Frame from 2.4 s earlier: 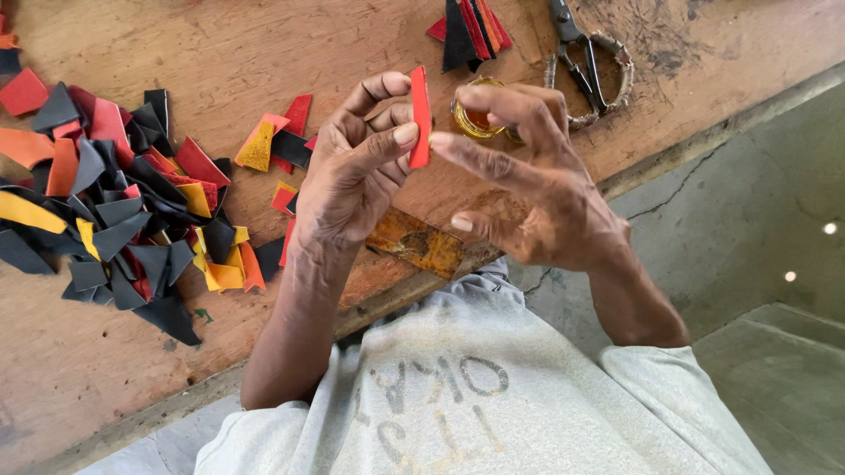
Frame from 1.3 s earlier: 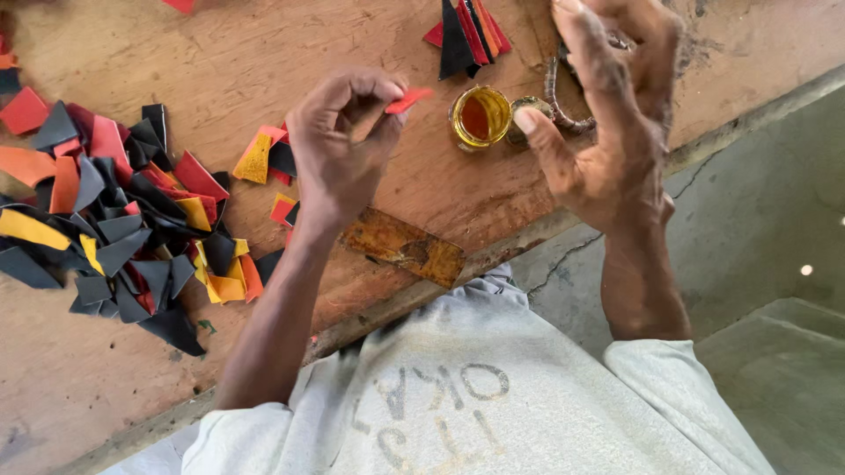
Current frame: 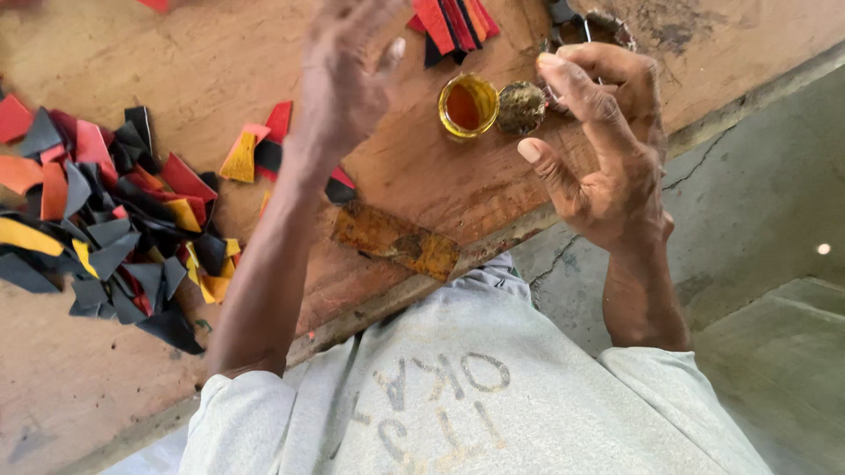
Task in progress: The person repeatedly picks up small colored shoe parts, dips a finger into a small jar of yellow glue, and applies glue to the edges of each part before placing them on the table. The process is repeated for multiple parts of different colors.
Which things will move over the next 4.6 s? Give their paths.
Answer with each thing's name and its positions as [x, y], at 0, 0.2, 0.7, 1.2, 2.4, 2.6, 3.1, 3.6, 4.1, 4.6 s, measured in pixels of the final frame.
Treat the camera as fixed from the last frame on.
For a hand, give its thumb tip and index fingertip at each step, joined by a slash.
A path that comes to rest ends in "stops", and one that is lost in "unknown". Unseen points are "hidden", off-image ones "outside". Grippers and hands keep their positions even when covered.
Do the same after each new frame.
crimson tapered leather piece: [342, 177] [342, 177] [306, 185] [338, 164] [371, 164] [364, 152] [356, 141] [349, 181] [350, 171] [339, 151]
left hand: [399, 42]/[400, 1] [325, 73]/[336, 57] [300, 186]/[290, 169] [334, 175]/[330, 155] [359, 177]/[364, 135] [351, 168]/[354, 128] [344, 159]/[340, 118] [341, 203]/[346, 129] [340, 172]/[350, 152] [336, 158]/[333, 135]
right hand: [517, 144]/[548, 68] [496, 170]/[514, 88] [460, 193]/[455, 134] [452, 187]/[450, 131] [416, 240]/[395, 152] [416, 251]/[389, 185] [399, 261]/[369, 228] [452, 158]/[430, 89] [446, 184]/[444, 136] [450, 181]/[468, 111]

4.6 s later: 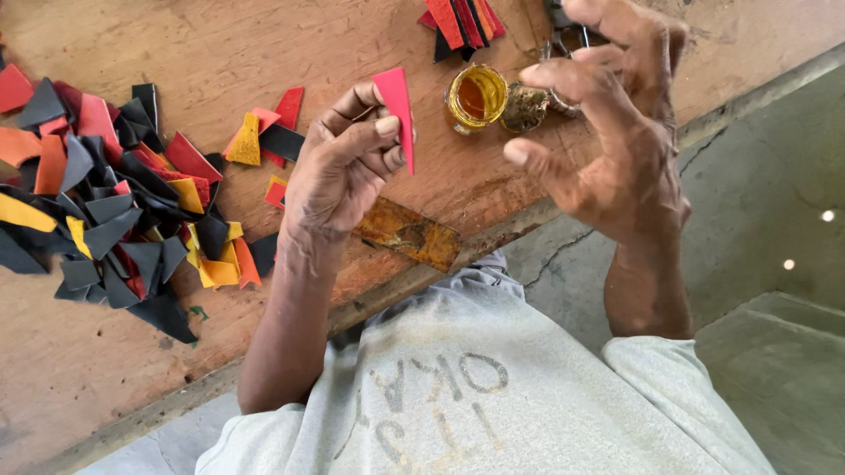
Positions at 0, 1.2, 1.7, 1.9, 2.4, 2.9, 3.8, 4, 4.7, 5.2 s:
crimson tapered leather piece: [397, 111] [402, 82] [418, 111] [426, 126] [393, 68] [458, 17] [444, 35] stops
black leather piece: [357, 177] [357, 177] [357, 177] [357, 177] [357, 177] [357, 177] [357, 177] [357, 177] [339, 161] [385, 135]
left hand: [387, 121]/[386, 98] [392, 105]/[391, 80] [408, 128]/[415, 95] [414, 138]/[425, 105] [384, 83]/[376, 67] [445, 29]/[451, 23] [419, 26]/outside [397, 73]/[387, 69] [323, 167]/[324, 153] [375, 145]/[364, 112]
right hand: [504, 146]/[529, 76] [430, 212]/[414, 152] [454, 144]/[438, 117] [467, 121]/[451, 70] [446, 198]/[410, 195] [557, 122]/[563, 80] [540, 132]/[554, 77] [511, 169]/[521, 101] [469, 170]/[484, 128] [527, 143]/[562, 84]

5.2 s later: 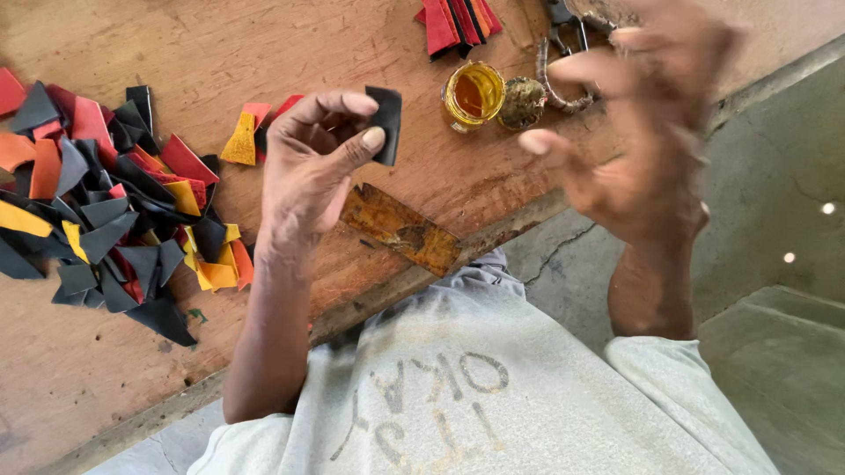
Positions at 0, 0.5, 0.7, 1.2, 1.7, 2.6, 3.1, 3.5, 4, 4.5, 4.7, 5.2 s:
black leather piece: [384, 125] [420, 119] [423, 119] [418, 109] [424, 109] [429, 124] [426, 114] [402, 131] [389, 128] [397, 126] [415, 128] [431, 128]
left hand: [374, 135]/[363, 100] [407, 133]/[403, 81] [409, 136]/[404, 84] [402, 124]/[399, 70] [410, 121]/[408, 67] [417, 141]/[412, 93] [412, 131]/[406, 80] [398, 145]/[399, 72] [379, 143]/[380, 117] [388, 131]/[389, 107] [401, 133]/[407, 107] [416, 130]/[426, 106]
right hand: [528, 130]/[563, 69] [449, 216]/[454, 96] [450, 220]/[450, 91] [451, 209]/[443, 140] [444, 194]/[449, 116] [460, 140]/[459, 82] [448, 162]/[444, 133] [489, 152]/[486, 90] [485, 155]/[483, 115] [499, 160]/[504, 115] [504, 121]/[527, 66] [457, 211]/[457, 99]

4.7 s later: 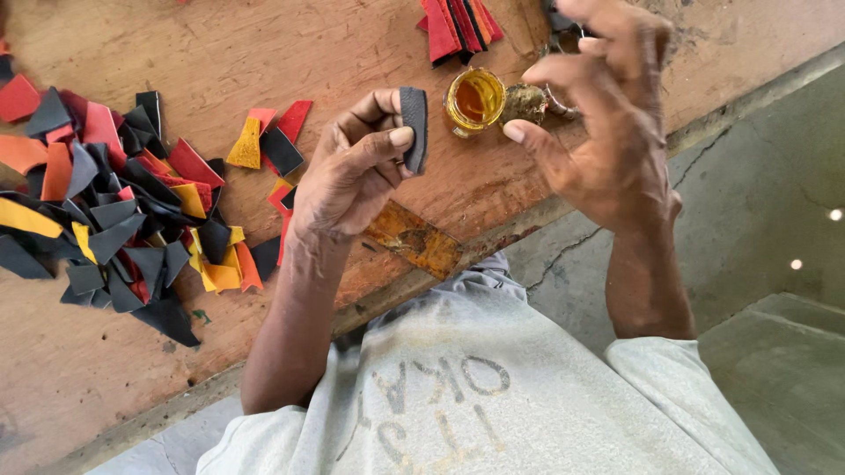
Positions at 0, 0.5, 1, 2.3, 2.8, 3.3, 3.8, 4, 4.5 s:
black leather piece: [415, 129] [431, 128] [417, 106] [413, 82] [462, 24] [467, 19] [445, 33] stops
long red leather strip: [292, 124] [292, 124] [292, 124] [292, 124] [292, 124] [292, 124] [292, 124] [292, 124] [315, 122]
left hand: [401, 134]/[407, 108] [415, 130]/[426, 107] [400, 111]/[408, 87] [397, 91]/[399, 68] [445, 41]/[448, 32] [436, 44]/[454, 33] [417, 45]/[421, 46] [313, 73]/[313, 64] [325, 134]/[309, 127]
right hand: [502, 122]/[524, 68] [456, 210]/[455, 99] [457, 200]/[442, 135] [438, 199]/[423, 162] [569, 133]/[593, 78] [579, 132]/[604, 72] [554, 143]/[575, 74] [539, 158]/[553, 80] [500, 173]/[501, 111]

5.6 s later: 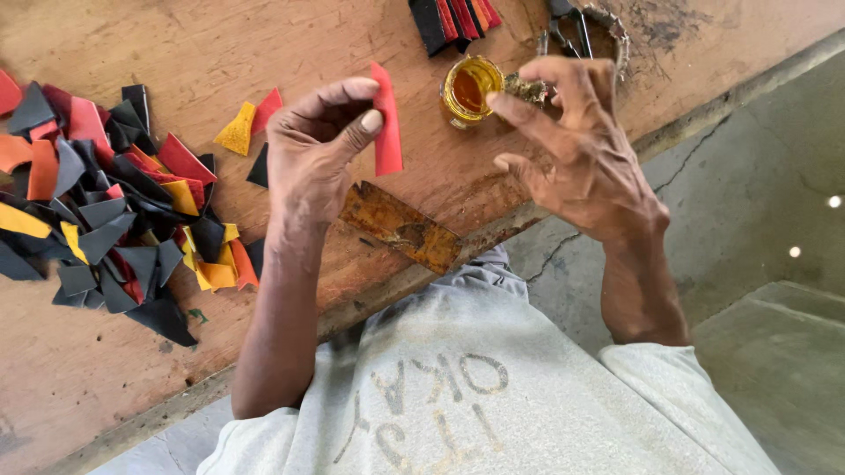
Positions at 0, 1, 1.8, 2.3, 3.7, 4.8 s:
long red leather strip: [385, 120] [422, 115] [405, 82] [420, 111] [418, 130] [397, 80]
left hand: [376, 118]/[367, 88] [407, 147]/[404, 77] [390, 117]/[381, 46] [404, 146]/[399, 82] [404, 135]/[409, 105] [384, 96]/[393, 62]
right hand: [495, 160]/[483, 106] [445, 215]/[448, 101] [431, 191]/[423, 156] [442, 137]/[442, 68] [490, 136]/[491, 78] [449, 192]/[429, 169]

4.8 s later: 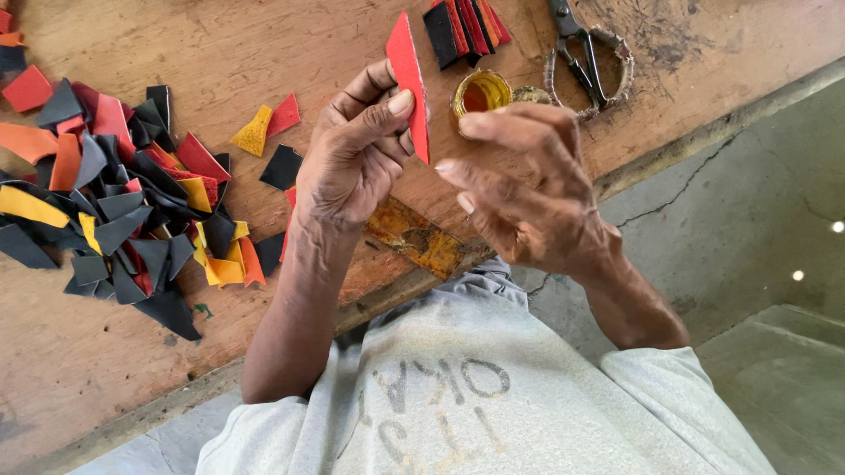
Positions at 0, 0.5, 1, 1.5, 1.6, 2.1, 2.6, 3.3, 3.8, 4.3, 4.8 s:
long red leather strip: [409, 84] [415, 89] [425, 99] [462, 30] [462, 25] [456, 31] [429, 42] stops
coral red tapered leather piece: [283, 116] [283, 116] [283, 116] [283, 116] [283, 116] [283, 116] [283, 116] [323, 113] [334, 107] [417, 123] [431, 131]
left hand: [397, 96]/[407, 65] [401, 105]/[414, 74] [428, 111]/[420, 90] [456, 29]/[461, 25] [452, 25]/[463, 19] [420, 32]/[454, 13] [284, 74]/[286, 38] [327, 130]/[309, 118] [318, 104]/[306, 85] [394, 132]/[400, 93] [406, 144]/[412, 100]
right hand: [456, 191]/[438, 165] [457, 163]/[427, 151] [539, 73]/outside [580, 120]/[620, 61] [583, 121]/[626, 58] [571, 121]/[613, 53] [544, 131]/[583, 60] [481, 174]/[480, 115] [487, 156]/[486, 121] [463, 191]/[479, 95] [439, 213]/[454, 97]

